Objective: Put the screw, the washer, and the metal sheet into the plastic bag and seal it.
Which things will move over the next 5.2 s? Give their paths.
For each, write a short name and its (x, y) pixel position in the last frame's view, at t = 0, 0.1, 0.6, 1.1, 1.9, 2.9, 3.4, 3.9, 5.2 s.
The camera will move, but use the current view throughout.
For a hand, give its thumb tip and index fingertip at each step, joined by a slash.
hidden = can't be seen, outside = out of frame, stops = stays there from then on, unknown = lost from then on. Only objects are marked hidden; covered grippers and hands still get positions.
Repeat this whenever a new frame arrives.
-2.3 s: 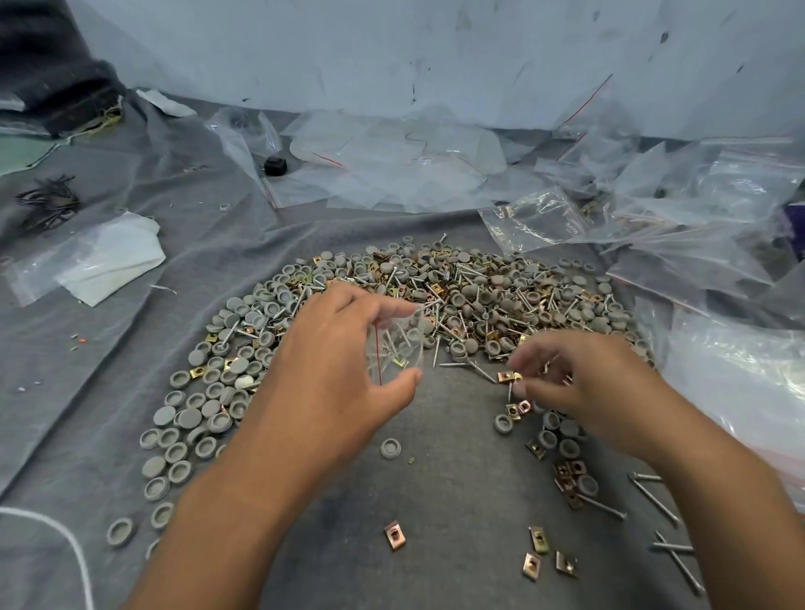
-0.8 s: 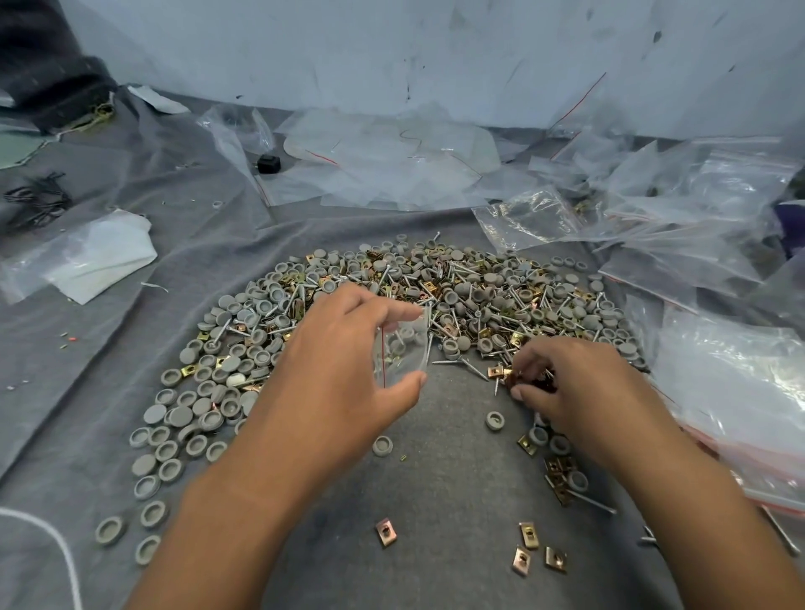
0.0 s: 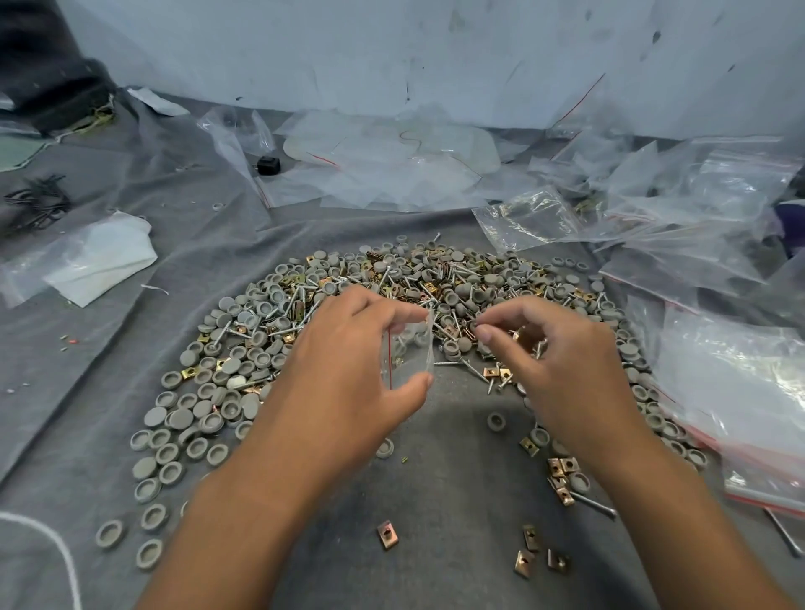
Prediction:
clear zip bag with red strip: (409, 352) (409, 351) (411, 352) (406, 347) (401, 355) (400, 349) (403, 355) (412, 374) (394, 348)
copper-colored metal sheet clip: (492, 372) (492, 372) (465, 321) hidden hidden hidden hidden hidden hidden
copper-colored metal sheet clip: hidden hidden hidden hidden hidden (465, 320) (418, 343) hidden hidden
left hand: (438, 376)/(434, 307) (436, 376)/(434, 306) (438, 377)/(434, 308) (431, 373)/(431, 305) (431, 370)/(429, 312) (430, 374)/(427, 305) (433, 369)/(434, 316) (430, 340)/(427, 348) (406, 349)/(416, 320)
right hand: (476, 335)/(472, 329) (491, 355)/(487, 343) (473, 324)/(461, 306) (461, 336)/(459, 318) (415, 346)/(409, 330) (477, 319)/(461, 317) (429, 352)/(429, 321) (442, 333)/(441, 319) (453, 323)/(451, 314)

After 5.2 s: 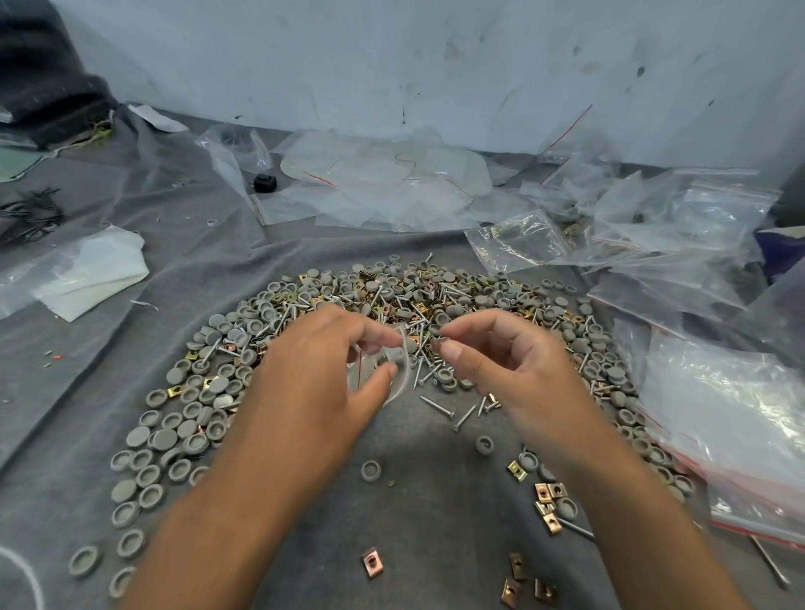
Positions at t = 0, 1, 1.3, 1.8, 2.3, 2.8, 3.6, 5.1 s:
clear zip bag with red strip: (382, 371) (394, 361) (407, 373) (422, 369) (423, 385) (438, 381) (466, 370) hidden
left hand: (395, 372)/(405, 343) (406, 363)/(426, 327) (412, 348)/(417, 303) (418, 331)/(405, 296) (443, 340)/(423, 323) (440, 334)/(408, 317) (430, 340)/(360, 334) (413, 328)/(431, 324)
right hand: (441, 347)/(440, 338) (446, 330)/(434, 307) (455, 340)/(447, 327) (480, 319)/(470, 324) (450, 338)/(443, 346) (488, 324)/(472, 331) (513, 321)/(497, 327) (792, 352)/(743, 367)

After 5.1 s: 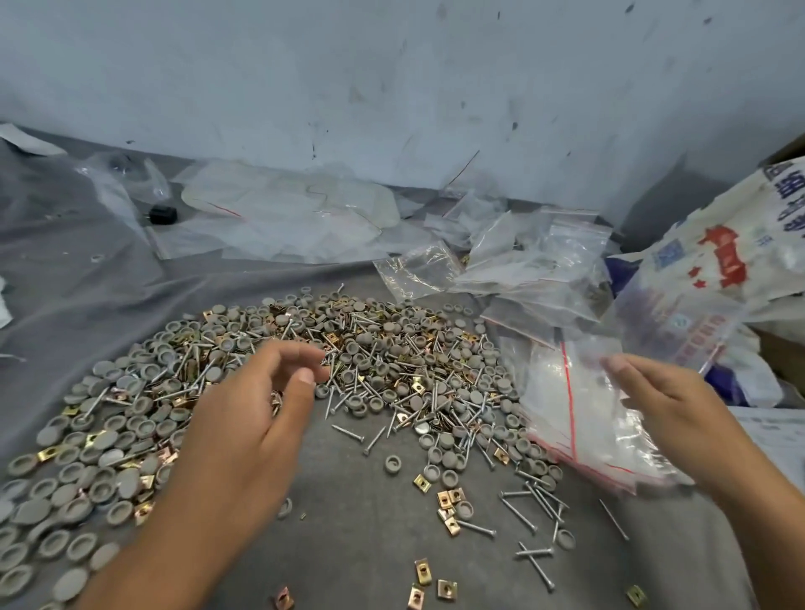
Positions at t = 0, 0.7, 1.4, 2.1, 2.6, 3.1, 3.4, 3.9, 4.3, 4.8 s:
clear zip bag with red strip: (576, 396) (302, 387) (320, 441) (306, 405) (319, 409) (312, 402) (311, 403) (320, 403) (323, 404) (292, 371)
silver screw: hidden hidden hidden hidden hidden hidden (370, 360) (336, 391) hidden hidden
left hand: (310, 365)/(328, 359) (359, 419)/(321, 438) (262, 455)/(311, 430) (334, 433)/(313, 385) (347, 431)/(324, 379) (337, 425)/(317, 377) (340, 427)/(319, 378) (349, 433)/(328, 376) (349, 437)/(330, 376) (317, 404)/(292, 345)
right hand: (608, 358)/(581, 372) (310, 401)/(336, 399) (359, 435)/(367, 411) (360, 392)/(359, 376) (377, 382)/(375, 383) (359, 395)/(361, 398) (369, 368)/(371, 375) (354, 399)/(353, 404) (362, 381)/(343, 364) (364, 435)/(362, 430)

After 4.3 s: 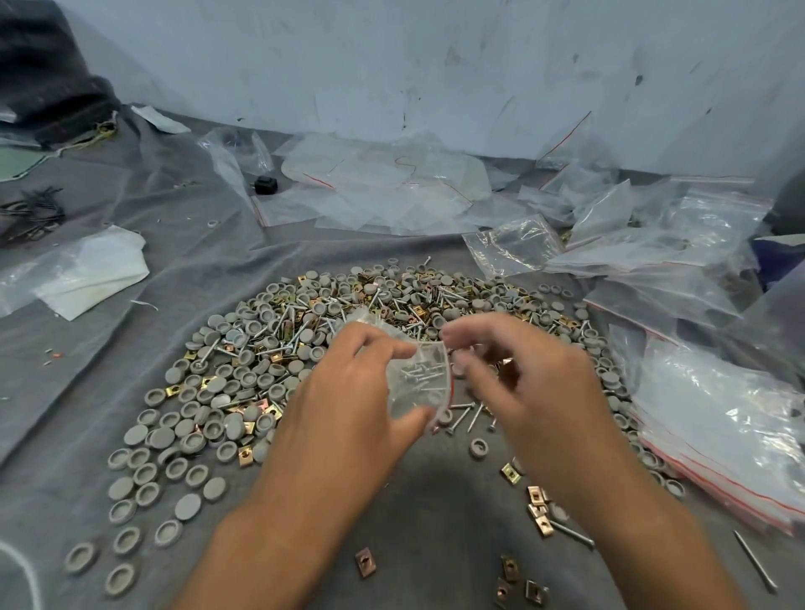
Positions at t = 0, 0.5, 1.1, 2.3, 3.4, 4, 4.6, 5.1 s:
clear zip bag with red strip: (415, 375) (386, 337) (415, 368) (382, 344) (398, 351) (414, 367) (404, 372) (395, 352)
silver screw: hidden (452, 424) (453, 357) hidden hidden hidden hidden hidden
gray round washer: hidden hidden hidden (445, 425) (446, 429) (435, 397) (419, 350) hidden
left hand: (441, 413)/(423, 347) (410, 373)/(387, 310) (441, 408)/(423, 339) (412, 379)/(391, 313) (420, 392)/(400, 319) (435, 405)/(421, 333) (436, 404)/(421, 339) (419, 393)/(400, 322)
right hand: (459, 355)/(440, 334) (449, 413)/(448, 407) (466, 356)/(462, 370) (437, 389)/(444, 389) (428, 418)/(444, 413) (488, 337)/(464, 324) (423, 351)/(437, 338) (441, 425)/(425, 390)

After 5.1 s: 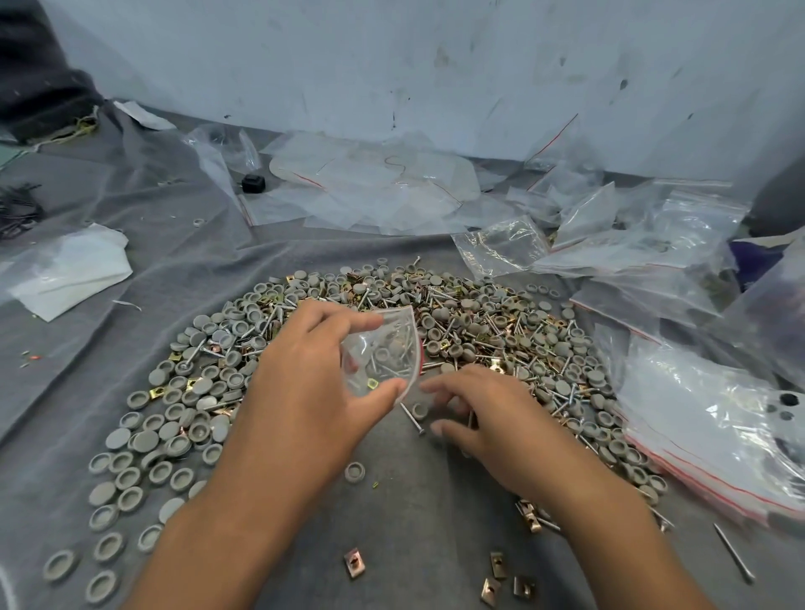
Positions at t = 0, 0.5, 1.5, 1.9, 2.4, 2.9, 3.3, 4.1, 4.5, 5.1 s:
clear zip bag with red strip: (384, 352) (381, 349) (404, 370) (403, 368) (399, 366) (400, 366) (389, 374) (415, 377) stops
left hand: (408, 393)/(389, 322) (407, 390)/(388, 317) (423, 409)/(411, 334) (422, 409)/(410, 332) (420, 406)/(404, 328) (422, 403)/(405, 329) (424, 401)/(410, 338) (433, 415)/(416, 343) (433, 414)/(417, 337) (434, 414)/(417, 336)
right hand: (430, 425)/(414, 390) (464, 461)/(473, 450) (482, 406)/(483, 382) (459, 373)/(455, 358) (456, 359)/(448, 346) (453, 352)/(451, 354) (405, 359)/(401, 345) (507, 491)/(508, 473) (531, 460)/(513, 455) (506, 467)/(509, 464)

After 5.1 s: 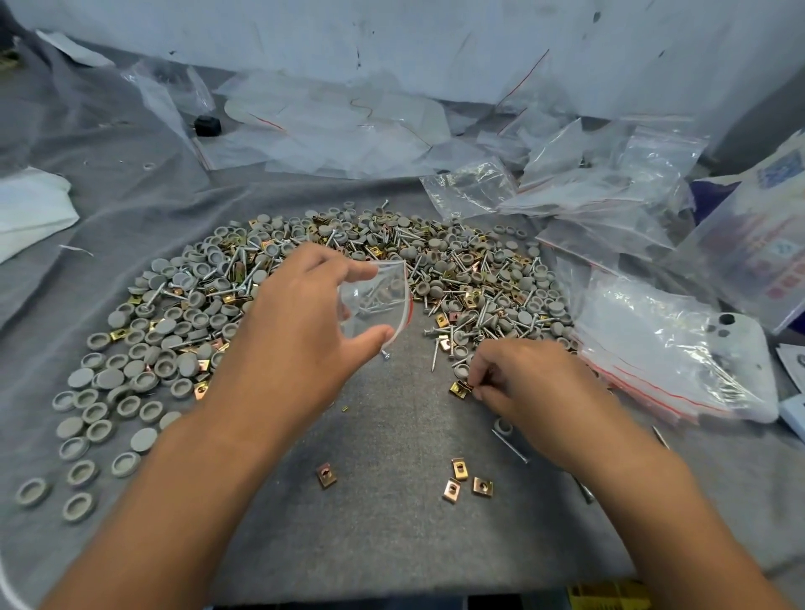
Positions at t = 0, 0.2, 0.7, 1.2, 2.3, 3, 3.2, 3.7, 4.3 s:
clear zip bag with red strip: (376, 301) (376, 301) (374, 320) (385, 309) (385, 308) (386, 310) (388, 309) (387, 296) (380, 295)
copper-colored metal sheet clip: (452, 491) (452, 491) (452, 491) (452, 491) (452, 491) (424, 457) (430, 362) hidden hidden
left hand: (396, 335)/(378, 263) (400, 335)/(381, 264) (411, 343)/(394, 285) (407, 341)/(392, 273) (407, 339)/(392, 270) (407, 344)/(394, 275) (413, 344)/(398, 274) (406, 339)/(403, 272) (403, 268)/(374, 230)
right hand: (469, 389)/(471, 384) (486, 356)/(483, 353) (381, 309)/(381, 281) (448, 407)/(455, 383) (436, 422)/(445, 395) (425, 456)/(424, 446) (425, 359)/(432, 353) (430, 263)/(415, 242) (438, 253)/(431, 261)

